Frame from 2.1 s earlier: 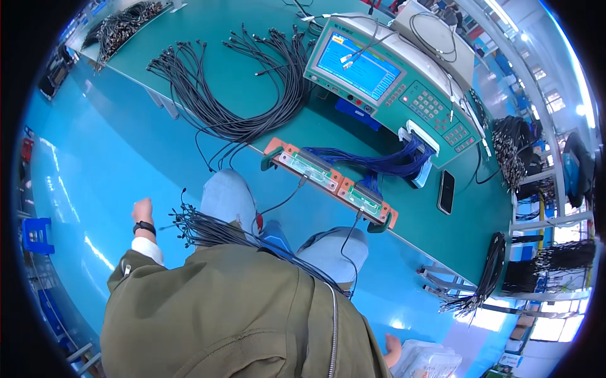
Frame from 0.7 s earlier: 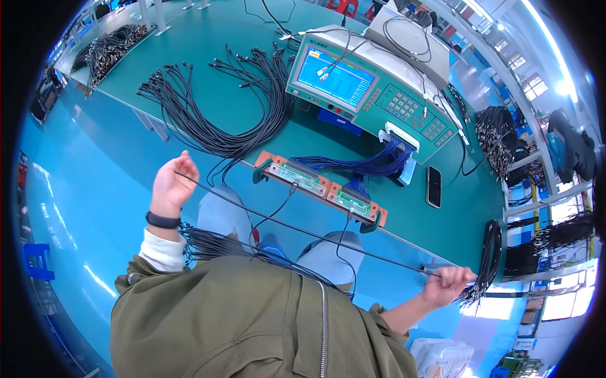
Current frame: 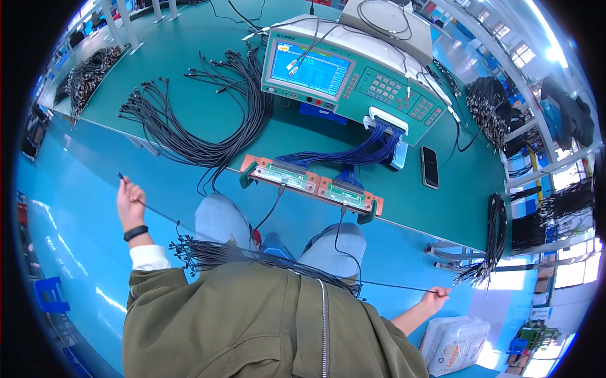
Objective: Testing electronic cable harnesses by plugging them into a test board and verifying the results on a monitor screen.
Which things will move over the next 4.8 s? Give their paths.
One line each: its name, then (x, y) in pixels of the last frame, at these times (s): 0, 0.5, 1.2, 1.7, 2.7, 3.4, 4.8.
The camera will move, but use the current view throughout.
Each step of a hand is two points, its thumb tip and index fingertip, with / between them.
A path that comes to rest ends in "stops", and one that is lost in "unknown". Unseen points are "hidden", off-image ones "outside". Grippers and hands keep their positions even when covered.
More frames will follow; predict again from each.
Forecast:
black cable with connectors: (303, 269) (303, 269) (301, 266) (298, 265) (301, 265) (290, 270) hidden
black cable with connectors: (279, 264) (305, 233) (307, 225) (306, 225) (306, 223) (291, 234) (291, 234)
left hand: (121, 182)/(126, 180) (254, 188)/(257, 196) (285, 200)/(287, 205) (279, 196)/(281, 205) (280, 192)/(281, 201) (221, 213)/(221, 216) (272, 215)/(289, 221)
right hand: (446, 270)/(446, 267) (380, 233)/(372, 230) (343, 215)/(336, 221) (344, 213)/(336, 220) (345, 210)/(335, 215) (387, 260)/(385, 256) (359, 277)/(325, 287)

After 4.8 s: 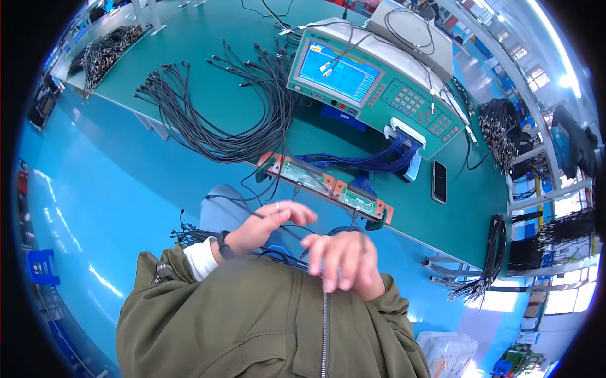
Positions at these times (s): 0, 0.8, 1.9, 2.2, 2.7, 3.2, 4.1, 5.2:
black cable with connectors: (298, 236) (298, 236) (299, 228) (311, 231) (306, 229) (300, 229) (303, 231) hidden
black cable with connectors: (275, 215) (316, 246) (307, 259) (314, 260) (309, 262) (301, 261) (303, 264) (287, 262)
left hand: (289, 213)/(304, 221) (163, 149)/(163, 152) (299, 182)/(303, 193) (303, 215)/(304, 227) (296, 193)/(299, 203) (294, 190)/(298, 200) (298, 184)/(302, 195) (236, 182)/(241, 199)
right hand: (371, 281)/(338, 288) (471, 299)/(469, 296) (356, 220)/(347, 223) (355, 217)/(346, 220) (355, 216)/(347, 217) (356, 215)/(346, 217) (359, 208)/(349, 211) (418, 292)/(415, 294)

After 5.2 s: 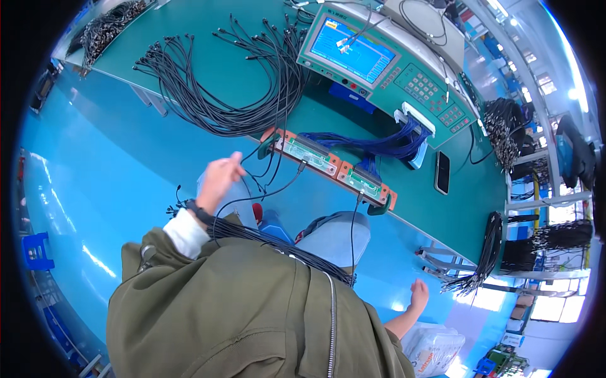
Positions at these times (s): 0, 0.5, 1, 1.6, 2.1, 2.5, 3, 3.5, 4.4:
black cable with connectors: (275, 248) (275, 248) (275, 248) (275, 248) (275, 248) (306, 232) (311, 243) (305, 244) (304, 242)
black cable with connectors: (276, 128) (288, 123) (316, 213) (287, 246) (299, 245) (290, 245) (309, 230) stops
left hand: (237, 157)/(241, 176) (270, 156)/(274, 170) (257, 165)/(271, 181) (143, 154)/(149, 152) (205, 131)/(213, 139) (294, 165)/(298, 177) (300, 190)/(305, 203) (292, 176)/(294, 190) (293, 176)/(298, 190)
right hand: (415, 283)/(411, 285) (394, 239)/(386, 231) (450, 265)/(443, 279) (451, 306)/(453, 301) (416, 243)/(407, 240) (357, 192)/(346, 195) (351, 201)/(343, 209) stops

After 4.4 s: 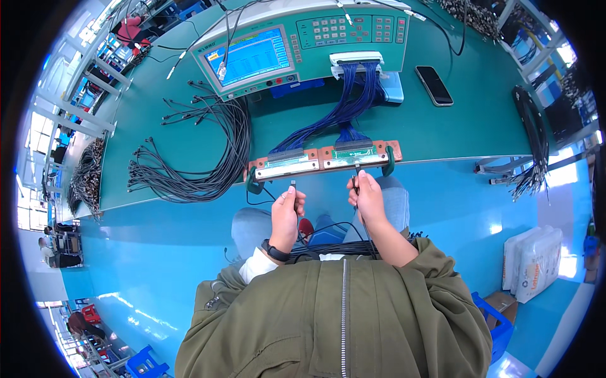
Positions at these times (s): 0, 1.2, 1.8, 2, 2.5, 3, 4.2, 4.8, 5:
black cable with connectors: (331, 241) (344, 249) (320, 254) hidden hidden hidden hidden hidden hidden
black cable with connectors: hidden hidden hidden hidden (254, 143) (249, 255) (328, 188) (326, 246) (317, 257)
left hand: (290, 189)/(302, 198) (289, 184)/(299, 192) (188, 277)/(183, 276) (235, 220)/(251, 227) (272, 192)/(274, 198) (258, 263)/(257, 270) (246, 207)/(240, 204) (189, 242)/(190, 243) (179, 259)/(183, 255)
right hand: (361, 173)/(356, 184) (398, 194)/(401, 186) (459, 247)/(461, 250) (480, 219)/(480, 222) (435, 191)/(427, 182) (299, 233)/(251, 221) (528, 190)/(514, 174) (523, 204)/(516, 192) (497, 192)/(495, 185)

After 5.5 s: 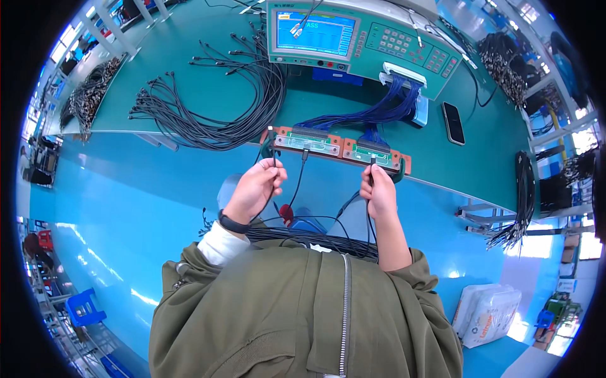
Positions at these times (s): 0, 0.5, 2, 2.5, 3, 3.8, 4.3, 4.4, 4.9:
black cable with connectors: (320, 216) (324, 209) (324, 210) (324, 209) (324, 209) (318, 238) hidden hidden hidden
black cable with connectors: (317, 241) (325, 225) (341, 224) (340, 223) (343, 222) (303, 216) stops
left hand: (268, 158)/(278, 162) (244, 110)/(252, 104) (305, 164)/(313, 174) (299, 158)/(307, 169) (300, 158)/(308, 168) (274, 179)/(265, 192) (206, 173)/(221, 186) (241, 162)/(242, 184) (313, 227)/(303, 247)
right hand: (375, 168)/(367, 174) (376, 191)/(370, 200) (370, 172)/(360, 177) (371, 171)/(362, 178) (371, 171)/(361, 180) (407, 207)/(403, 207) (445, 243)/(447, 241) (439, 219)/(442, 212) (321, 220)/(308, 196)

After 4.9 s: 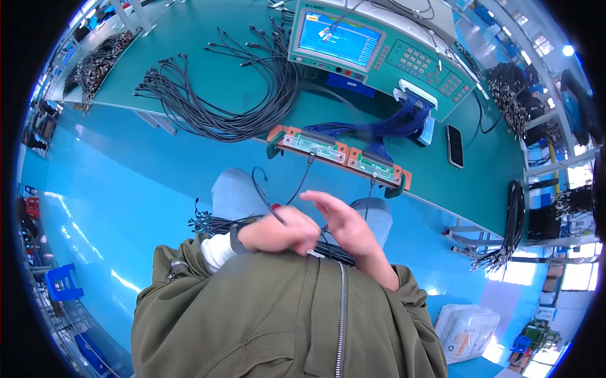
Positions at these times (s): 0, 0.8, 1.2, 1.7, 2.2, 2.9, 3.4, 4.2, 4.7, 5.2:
black cable with connectors: (303, 236) (303, 236) (303, 236) (322, 225) (330, 226) (331, 226) (329, 226) (302, 242) hidden hidden
black cable with connectors: (327, 229) (299, 237) (326, 205) (326, 210) (335, 206) (335, 204) (334, 204) (316, 229) stops
left hand: (312, 233)/(300, 251) (135, 159)/(136, 165) (199, 149)/(205, 144) (305, 154)/(309, 162) (308, 175)/(310, 183) (303, 163)/(306, 174) (301, 163)/(306, 173) (171, 200)/(159, 202) (242, 132)/(249, 140) (126, 203)/(100, 169)
right hand: (322, 227)/(310, 201) (477, 253)/(475, 253) (445, 221)/(440, 217) (355, 196)/(347, 202) (365, 186)/(358, 191) (370, 179)/(362, 185) (369, 184)/(359, 190) (420, 300)/(421, 294) (351, 215)/(341, 207) (495, 234)/(486, 251)

